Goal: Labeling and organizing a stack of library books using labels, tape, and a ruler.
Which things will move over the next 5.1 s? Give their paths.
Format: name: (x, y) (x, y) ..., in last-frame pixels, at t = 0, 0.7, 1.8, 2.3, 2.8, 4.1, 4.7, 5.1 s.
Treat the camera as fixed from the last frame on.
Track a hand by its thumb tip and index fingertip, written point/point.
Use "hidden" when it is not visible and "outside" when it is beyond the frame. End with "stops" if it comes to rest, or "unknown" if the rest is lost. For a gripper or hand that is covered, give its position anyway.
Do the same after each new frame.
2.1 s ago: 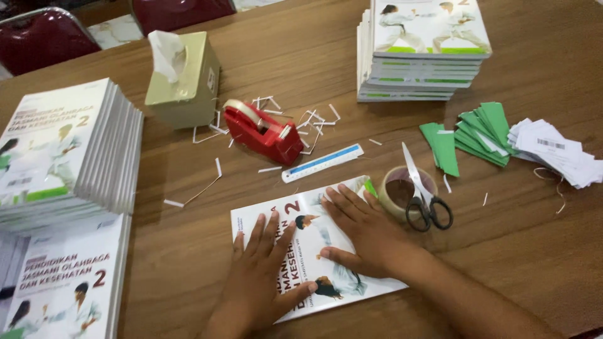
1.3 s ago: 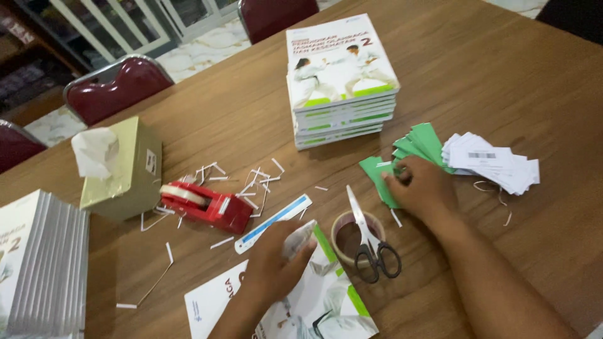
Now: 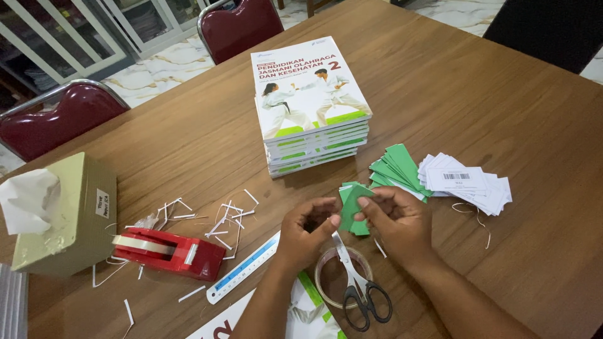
green paper label strip: (353, 205) (300, 193) (293, 192) (290, 197) (279, 195) (295, 207) (279, 205) (268, 200)
black-handled scissors: (356, 280) (350, 272) (365, 222) (350, 205) (340, 183) (342, 179) (338, 187) (323, 209)
left hand: (341, 220)/(335, 201) (298, 198)/(302, 195) (293, 201)/(285, 191) (286, 199)/(288, 196) (286, 197)/(277, 199) (307, 201)/(307, 200) (285, 198)/(288, 192) (280, 193)/(281, 189)
right hand: (365, 203)/(368, 195) (352, 303)/(372, 294) (376, 245)/(359, 210) (335, 231)/(337, 208) (310, 204)/(324, 174) (320, 202)/(326, 184) (314, 222)/(320, 191) (308, 230)/(304, 206)

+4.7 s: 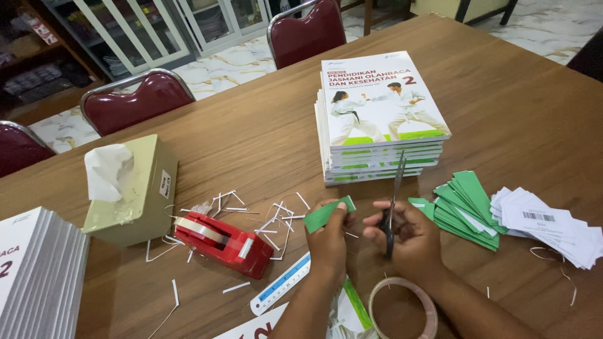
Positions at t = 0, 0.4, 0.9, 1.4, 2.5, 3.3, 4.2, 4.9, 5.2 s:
green paper label strip: (329, 214) (320, 207) (325, 201) (329, 202) (324, 201) stops
black-handled scissors: (393, 205) (374, 226) (362, 226) (363, 225) (363, 218) stops
left hand: (340, 208)/(342, 202) (337, 202)/(337, 198) (342, 198)/(340, 193) stops
right hand: (367, 237)/(377, 206) (360, 244)/(356, 219) (354, 249)/(349, 228) (353, 245)/(347, 227) (351, 239)/(353, 232) (350, 243)/(346, 229) (353, 241)/(351, 225) (350, 244)/(348, 232) (349, 244)/(348, 230)

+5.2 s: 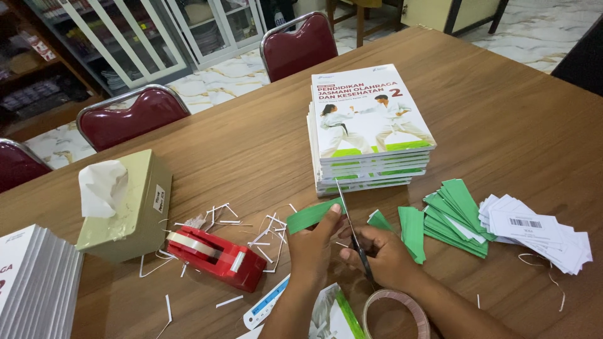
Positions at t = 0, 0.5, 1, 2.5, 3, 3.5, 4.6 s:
green paper label strip: (315, 215) (314, 215) (316, 215) (314, 216) (305, 213) (297, 316) outside
black-handled scissors: (352, 232) (353, 232) (354, 231) (354, 232) (357, 230) (333, 233) (342, 237)
left hand: (335, 210)/(337, 211) (334, 209)/(333, 213) (337, 210)/(339, 219) (335, 210)/(335, 216) (326, 207)/(330, 206) (308, 328)/(314, 303) outside
right hand: (343, 255)/(341, 241) (342, 256)/(341, 243) (344, 253)/(340, 239) (343, 255)/(343, 245) (345, 251)/(354, 235) (351, 271)/(342, 228) outside/(321, 308)

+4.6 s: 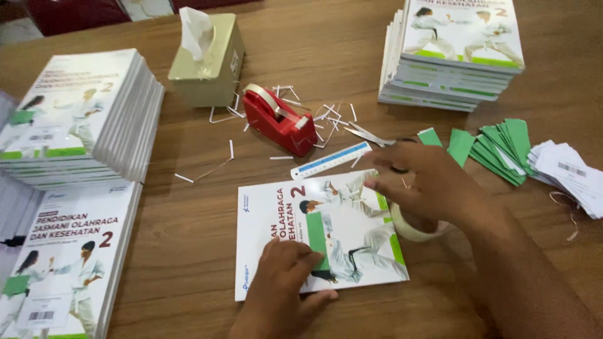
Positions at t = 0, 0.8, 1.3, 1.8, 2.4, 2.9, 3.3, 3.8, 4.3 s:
white textbook with karate cover: (318, 234) (318, 234) (318, 234) (318, 234) (282, 214) (274, 213) stops
green paper label strip: (318, 241) (301, 251) (299, 252) (295, 236) (266, 221) (290, 244) (293, 235) (298, 240) (304, 244)
blue and white ruler: (331, 160) (319, 169) (317, 171) (300, 160) (335, 220) (343, 224) (343, 219) (338, 213) (342, 221)
left hand: (337, 297)/(322, 259) (321, 285)/(306, 250) (317, 297)/(302, 255) (317, 293)/(298, 236) (291, 271)/(270, 221) (285, 247)/(288, 223) (289, 245)/(298, 220) (306, 256)/(303, 230) (307, 253)/(300, 234)
right hand: (375, 186)/(374, 162) (339, 186)/(330, 174) (330, 173)/(325, 170) (307, 167)/(302, 152) (347, 222)/(372, 183) (353, 213)/(359, 195) (360, 232)/(344, 218) (369, 232)/(354, 211) (372, 240)/(361, 223)

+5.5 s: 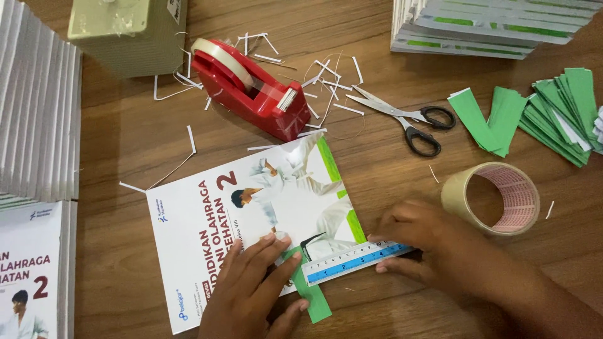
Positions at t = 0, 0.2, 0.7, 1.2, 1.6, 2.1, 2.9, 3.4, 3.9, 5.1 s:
blue and white ruler: (359, 258) (358, 261) (363, 265) (360, 265) (360, 266) (360, 268) (365, 269) (364, 269) (363, 269) (336, 226)
left hand: (308, 307)/(301, 261) (315, 310)/(301, 260) (323, 315)/(306, 269) (309, 300)/(295, 267) stops
right hand: (385, 272)/(369, 240) (383, 271)/(372, 244) (386, 280)/(375, 252) (387, 277)/(375, 249) (390, 275)/(377, 252) (390, 277)/(376, 253) (394, 279)/(379, 251) (395, 278)/(377, 251) (392, 276)/(377, 251) (337, 281)/(308, 254)

